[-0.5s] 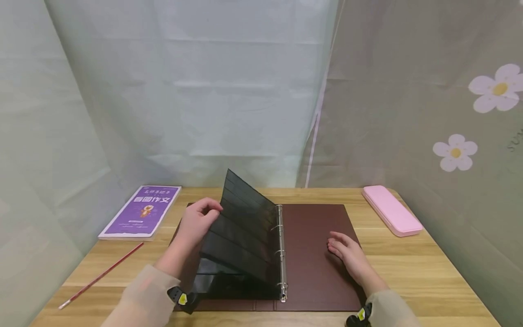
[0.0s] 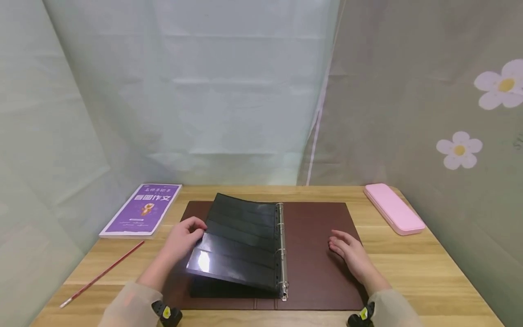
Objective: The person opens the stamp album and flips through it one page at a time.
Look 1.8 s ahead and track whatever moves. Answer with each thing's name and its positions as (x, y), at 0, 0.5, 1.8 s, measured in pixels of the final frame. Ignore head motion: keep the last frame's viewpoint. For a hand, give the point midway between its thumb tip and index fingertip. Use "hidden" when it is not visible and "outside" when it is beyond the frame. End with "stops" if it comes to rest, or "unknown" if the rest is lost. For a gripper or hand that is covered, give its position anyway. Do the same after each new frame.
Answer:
left hand: (194, 230) (195, 250) unknown

